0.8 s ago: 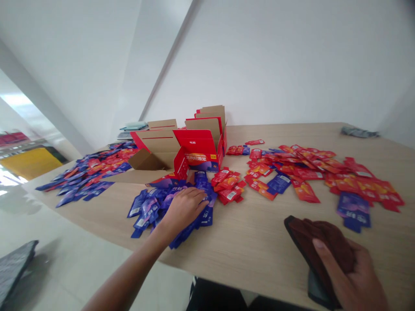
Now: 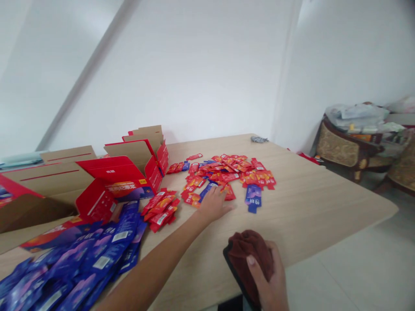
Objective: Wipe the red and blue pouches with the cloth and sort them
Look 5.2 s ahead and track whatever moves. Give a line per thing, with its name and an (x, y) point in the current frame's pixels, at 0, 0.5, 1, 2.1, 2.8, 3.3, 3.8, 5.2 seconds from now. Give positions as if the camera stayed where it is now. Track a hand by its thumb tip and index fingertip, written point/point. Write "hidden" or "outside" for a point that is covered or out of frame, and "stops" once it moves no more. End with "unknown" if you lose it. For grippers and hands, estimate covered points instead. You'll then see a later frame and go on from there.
brown cloth: (248, 259) (249, 262) (265, 259) (209, 278) (247, 229) (254, 236) (254, 236) (186, 253)
red pouch: (228, 192) (234, 214) (219, 260) (215, 249) (214, 261) (207, 273) (190, 253) (181, 273)
left hand: (233, 208)/(228, 193) (236, 230)/(234, 219) (217, 291)/(227, 271) outside outside/(226, 294) (196, 307)/(208, 291) (181, 267)/(182, 250) outside/(186, 304)
right hand: (252, 253)/(255, 243) (251, 255)/(254, 244) (267, 242)/(267, 229) (212, 286)/(215, 271) (244, 225)/(258, 217) (252, 230)/(264, 225) (252, 229)/(265, 226) (188, 256)/(191, 243)

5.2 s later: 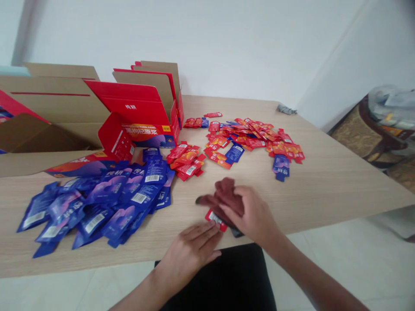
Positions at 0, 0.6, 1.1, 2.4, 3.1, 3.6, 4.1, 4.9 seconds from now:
brown cloth: (224, 202) (235, 181) (231, 184) (273, 196) (273, 196) (274, 196) (280, 200) (287, 208)
red pouch: (218, 217) (220, 210) (221, 210) (186, 151) (190, 160) stops
left hand: (221, 254)/(222, 239) (221, 254)/(224, 237) (220, 255)/(223, 237) (179, 165)/(189, 150) (189, 170)/(190, 164) (190, 178)/(187, 180) (227, 187)/(215, 200) (239, 156)/(235, 149)
right hand: (226, 205)/(231, 195) (233, 189)/(239, 179) (232, 187)/(237, 178) (274, 190)/(281, 189) (274, 190)/(279, 190) (275, 190)/(280, 190) (288, 191)/(285, 185) (295, 200)/(281, 190)

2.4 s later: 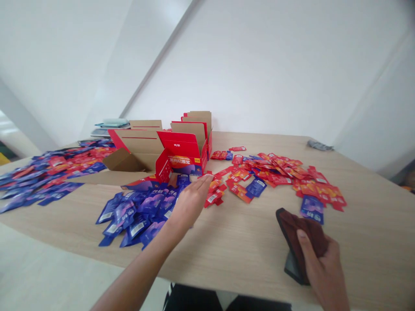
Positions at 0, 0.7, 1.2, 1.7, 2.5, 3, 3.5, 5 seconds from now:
brown cloth: (300, 241) (301, 241) (302, 242) (308, 248) (312, 257) (316, 260) (319, 266) (261, 209)
red pouch: (211, 179) (214, 187) stops
blue pouch: (255, 187) (255, 187) (255, 187) (255, 187) (261, 181) (275, 181) (260, 246) (254, 245)
left hand: (204, 190)/(214, 179) (212, 196)/(214, 190) (212, 203)/(210, 205) (243, 217)/(232, 229) (262, 189)/(258, 181) (275, 188)/(270, 183) (258, 238)/(257, 217) (255, 301)/(266, 290)
right hand: (300, 233)/(312, 236) (300, 234)/(309, 236) (302, 234)/(311, 236) (315, 238)/(316, 231) (321, 248)/(306, 235) (327, 246)/(313, 233) (336, 251)/(313, 236) (260, 214)/(266, 207)

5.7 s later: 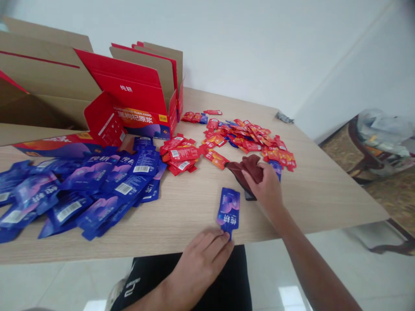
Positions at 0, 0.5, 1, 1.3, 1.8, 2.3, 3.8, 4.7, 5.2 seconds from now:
brown cloth: (247, 173) (277, 199) (276, 199) (274, 199) (272, 199) (263, 198) (219, 217) (267, 203) (267, 201)
blue pouch: (228, 210) (230, 215) (219, 208) (222, 209) (224, 209) (225, 209) (217, 197) (218, 216) (209, 156)
left hand: (225, 255)/(235, 243) (223, 252)/(233, 240) (209, 200)/(205, 191) (206, 201)/(207, 194) (238, 240)/(243, 219) (219, 251)/(231, 239) (218, 250)/(228, 242) (220, 249)/(227, 235) (200, 170)/(212, 160)
right hand: (245, 174)/(254, 167) (277, 194)/(286, 194) (281, 195)/(285, 191) (278, 194)/(282, 193) (276, 193)/(280, 192) (265, 192)/(273, 189) (222, 219)/(227, 207) (268, 197)/(275, 197) (270, 196)/(275, 197)

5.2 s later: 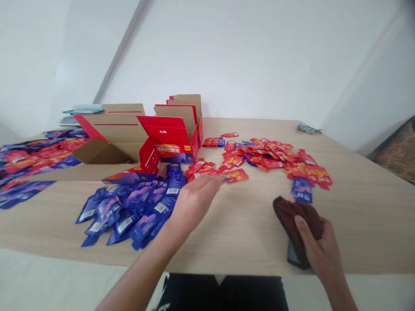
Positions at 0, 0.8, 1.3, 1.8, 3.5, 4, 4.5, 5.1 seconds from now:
brown cloth: (297, 225) (294, 231) (306, 241) (304, 242) hidden hidden (305, 239) (309, 244)
blue pouch: (223, 180) (218, 177) (236, 176) (233, 184) (149, 203) (157, 200) (160, 195) (160, 195)
left hand: (217, 191)/(226, 183) (213, 188)/(217, 184) (254, 198)/(242, 200) (243, 202)/(237, 184) (150, 217)/(156, 203) (150, 218)/(155, 203) (152, 220)/(153, 216) (264, 200)/(259, 185)
right hand: (297, 219)/(308, 221) (296, 219)/(302, 220) (309, 228)/(307, 221) (308, 230)/(305, 221) unknown

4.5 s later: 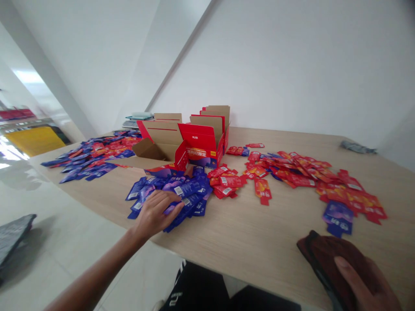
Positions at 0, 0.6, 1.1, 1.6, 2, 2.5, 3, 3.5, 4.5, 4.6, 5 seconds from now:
brown cloth: (334, 266) (337, 269) (342, 274) (341, 275) (277, 243) (282, 210) (280, 214) (324, 248) (336, 251) (337, 251) (332, 252)
red pouch: (263, 190) (263, 183) (274, 219) (268, 242) (263, 247) (267, 241) (268, 241) (268, 245) (264, 242) (265, 237) (262, 238)
left hand: (181, 205)/(182, 202) (286, 212)/(282, 196) (281, 268)/(285, 242) (247, 279)/(265, 272) (251, 287)/(267, 282) (250, 285)/(268, 280) (250, 283)/(268, 281) (258, 291)/(273, 280) (260, 232)/(263, 222) (274, 257)/(277, 236) (272, 293)/(276, 269)
right hand: (335, 254)/(338, 251) (349, 256)/(338, 244) (351, 261)/(342, 245) (348, 258)/(345, 245) (279, 252)/(288, 241) (281, 217)/(286, 209) (280, 219)/(285, 211) (325, 240)/(345, 244) (334, 243)/(352, 252) (334, 243)/(352, 251) (330, 243)/(347, 248)

